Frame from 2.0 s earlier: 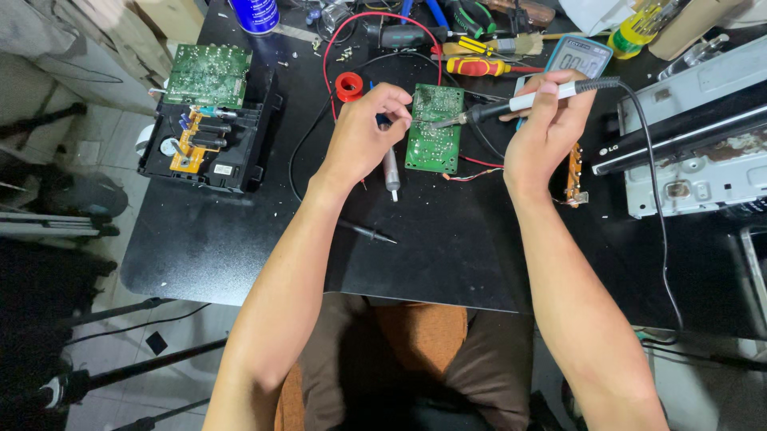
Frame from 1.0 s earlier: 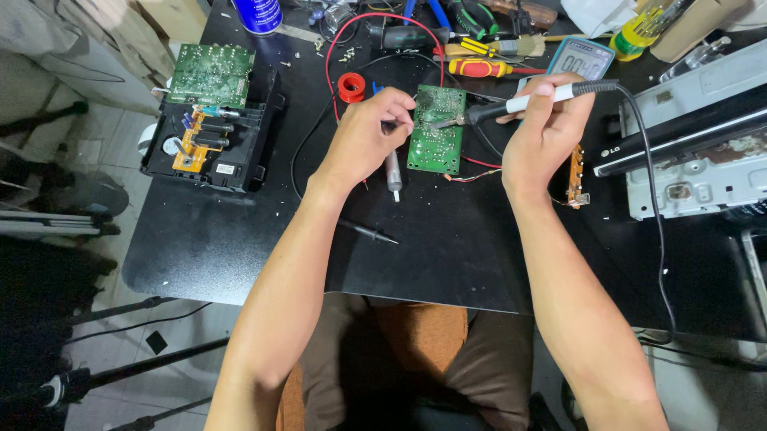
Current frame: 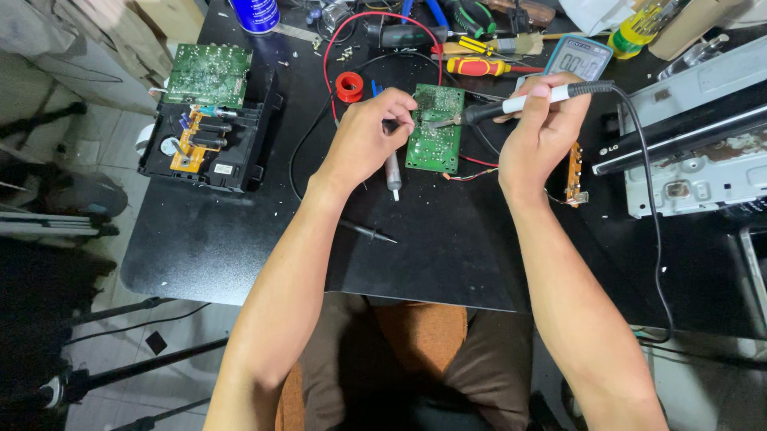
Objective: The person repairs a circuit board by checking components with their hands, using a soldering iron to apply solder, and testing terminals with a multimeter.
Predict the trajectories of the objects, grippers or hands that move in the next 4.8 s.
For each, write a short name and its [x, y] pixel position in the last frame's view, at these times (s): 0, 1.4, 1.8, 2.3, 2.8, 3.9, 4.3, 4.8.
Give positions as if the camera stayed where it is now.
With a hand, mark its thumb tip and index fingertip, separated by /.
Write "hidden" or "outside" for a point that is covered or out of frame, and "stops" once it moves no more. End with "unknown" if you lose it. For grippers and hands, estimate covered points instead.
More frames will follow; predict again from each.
soldering iron with white and black handle: [512, 105] [520, 104] [519, 104] [519, 103] [520, 103] [520, 103] [530, 99] [535, 62]
left hand: [410, 128]/[411, 106] [412, 128]/[413, 104] [413, 130]/[416, 104] [414, 131]/[416, 106] [414, 129]/[415, 106] [410, 123]/[411, 102] [384, 103]/[384, 78] [375, 101]/[377, 79]
right hand: [540, 85]/[543, 82] [553, 82]/[551, 84] [552, 82]/[549, 81] [552, 81]/[550, 79] [553, 83]/[552, 78] [551, 83]/[551, 79] [567, 80]/[562, 79] [559, 72]/[567, 62]

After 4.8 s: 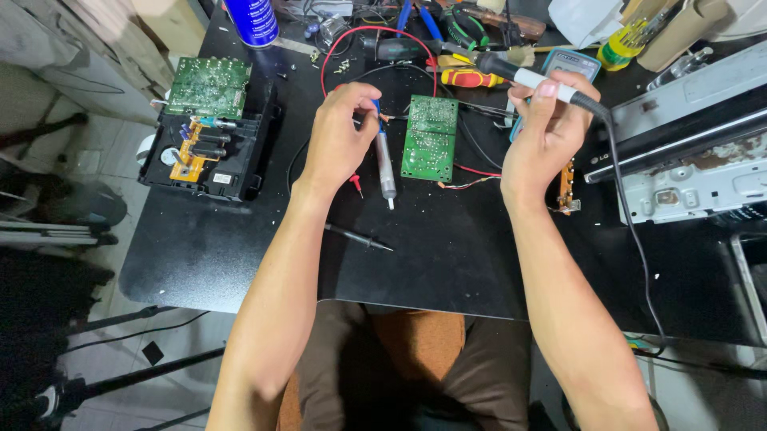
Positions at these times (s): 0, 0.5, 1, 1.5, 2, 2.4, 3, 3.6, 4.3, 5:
soldering iron with white and black handle: [525, 78] [522, 61] [500, 71] [491, 73] [488, 74] [523, 65] [528, 66] [506, 69] [509, 68] [523, 74]
green circuit board: [430, 138] [430, 138] [430, 138] [430, 138] [428, 134] [449, 93] [456, 87] [455, 80] stops
left hand: [373, 115]/[374, 94] [361, 126]/[364, 110] [359, 123]/[360, 105] [353, 130]/[361, 112] [402, 138]/[407, 122] [414, 120]/[405, 80] [419, 114]/[416, 82] [424, 115]/[420, 82] [426, 117]/[419, 82] [427, 121]/[418, 86]
right hand: [548, 88]/[555, 78] [506, 95]/[512, 68] [479, 105]/[480, 91] [462, 112]/[472, 86] [447, 132]/[467, 92] [470, 114]/[498, 86] [465, 118]/[503, 91] [419, 141]/[478, 91] [427, 136]/[478, 92] [429, 133]/[486, 98]

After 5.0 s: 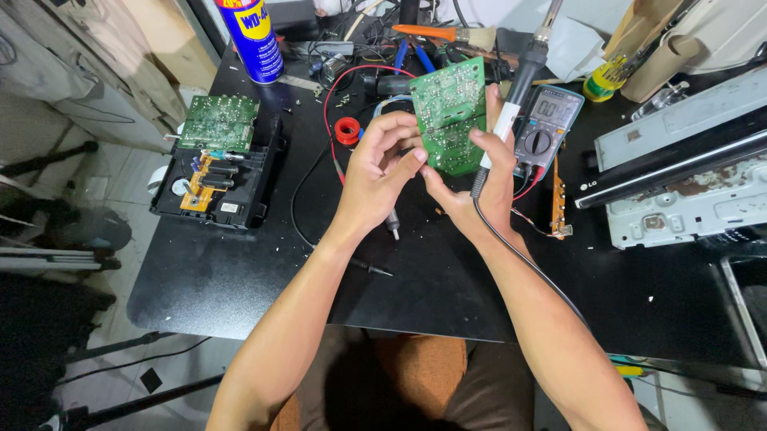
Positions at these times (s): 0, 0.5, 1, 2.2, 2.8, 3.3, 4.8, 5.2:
soldering iron with white and black handle: [509, 113] [502, 107] [496, 105] [511, 113] [560, 97] [560, 101] [523, 96] [512, 98]
green circuit board: [452, 117] [448, 116] [445, 116] [430, 119] [451, 101] [456, 99] [452, 122] [444, 126]
left hand: [423, 154]/[415, 123] [422, 154]/[414, 121] [420, 151]/[413, 115] [381, 124]/[381, 115] [400, 140]/[399, 135] [406, 144]/[406, 133] [343, 142]/[346, 125] [335, 123]/[334, 109]
right hand: [425, 165]/[476, 135] [424, 168]/[474, 128] [424, 172]/[472, 122] [434, 168]/[482, 128] [478, 139]/[539, 114] [483, 137]/[536, 118] [456, 159]/[498, 120] [449, 165]/[488, 123]

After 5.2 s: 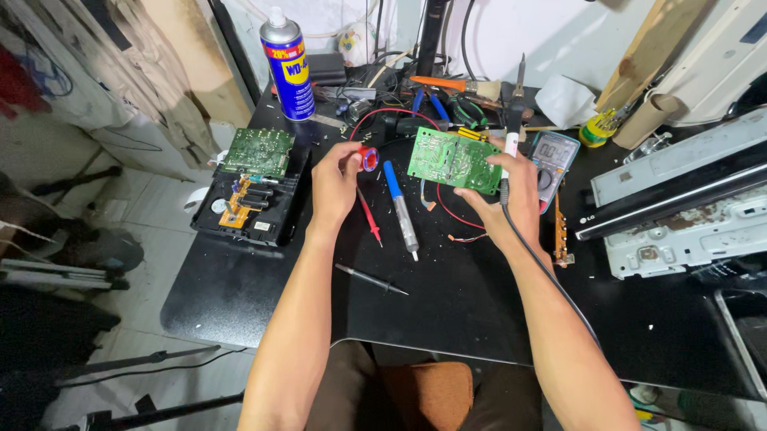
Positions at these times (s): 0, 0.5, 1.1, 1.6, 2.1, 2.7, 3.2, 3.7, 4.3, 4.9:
soldering iron with white and black handle: [512, 140] [508, 138] [511, 138] [509, 139] [508, 140] [522, 143] [518, 146] [516, 145] [525, 143] [531, 144]
left hand: [357, 156]/[357, 145] [358, 149]/[360, 139] [358, 147]/[357, 138] [355, 149]/[354, 139] [352, 157]/[352, 147] [423, 165]/[419, 139] [420, 164]/[418, 142] [418, 163]/[417, 143] [411, 161]/[410, 136] [422, 187]/[432, 175]
right hand: [457, 194]/[492, 160] [453, 193]/[489, 158] [455, 193]/[491, 159] [455, 193]/[490, 159] [454, 194]/[488, 159] [451, 190]/[496, 162] [449, 191]/[495, 166] [448, 192]/[495, 164] [454, 186]/[503, 160] [486, 178]/[515, 164]

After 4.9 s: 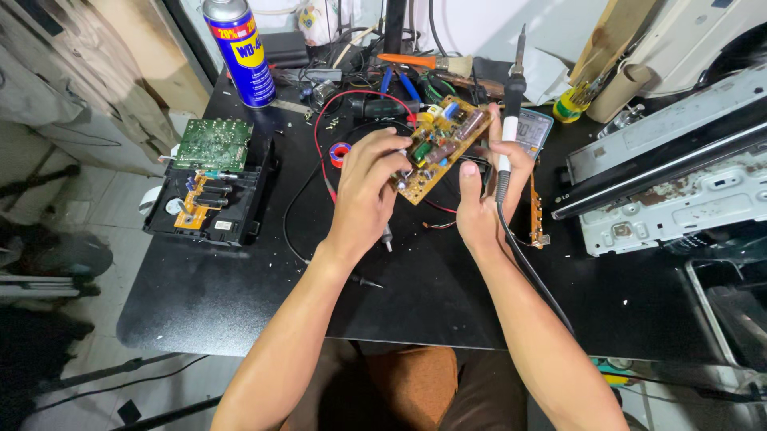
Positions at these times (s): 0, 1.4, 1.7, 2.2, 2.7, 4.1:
soldering iron with white and black handle: [509, 125] [512, 124] [558, 129] [541, 119] [475, 107] hidden
green circuit board: [441, 148] [415, 173] [429, 186] [309, 201] stops
left hand: [395, 177]/[404, 164] [389, 163]/[387, 149] [403, 165]/[400, 154] [282, 173]/[277, 165] [308, 224]/[304, 218] [358, 273]/[365, 260]
right hand: [463, 164]/[492, 148] [490, 152]/[495, 142] [532, 168]/[538, 150] [529, 184]/[565, 122] [513, 131]/[495, 97] [629, 203]/[618, 205]

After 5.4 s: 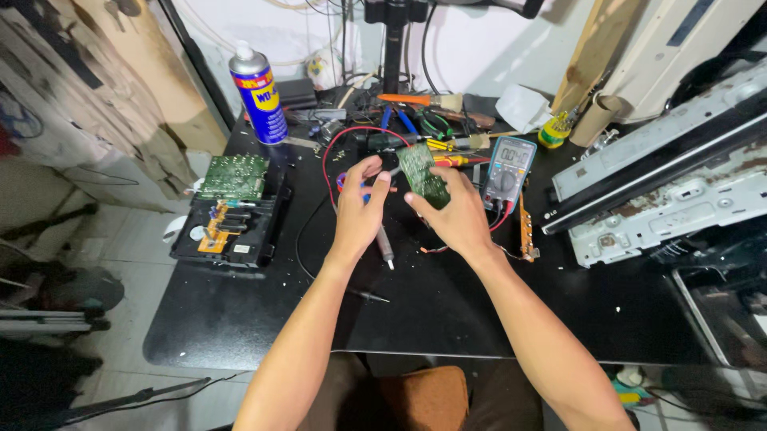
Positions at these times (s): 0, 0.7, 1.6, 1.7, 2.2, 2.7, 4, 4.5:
green circuit board: [423, 176] [314, 104] [315, 94] [315, 97] [331, 105] [434, 161] [466, 169] [451, 154]
blue-grey digital multimeter: [508, 171] [508, 171] [508, 171] [508, 171] [508, 171] [508, 171] [622, 144] [600, 147]
red multimeter probe: [392, 186] [392, 186] [364, 237] [365, 242] [459, 132] [471, 90] [492, 105] [465, 90]
black multimeter probe: [367, 295] [367, 295] [367, 295] [341, 252] [434, 117] hidden hidden hidden
left hand: [383, 178]/[377, 162] [311, 114]/[314, 87] [313, 106]/[312, 75] [313, 106]/[313, 76] [326, 114]/[347, 87] [426, 164]/[446, 155] [462, 172]/[481, 161] [447, 157]/[466, 143]
right hand: [410, 201]/[436, 170] [415, 191]/[412, 186] [360, 264]/[377, 238] [367, 258]/[380, 244] [463, 82]/[449, 87] [465, 96]/[451, 100] [603, 140]/[644, 110] [575, 154]/[585, 123]

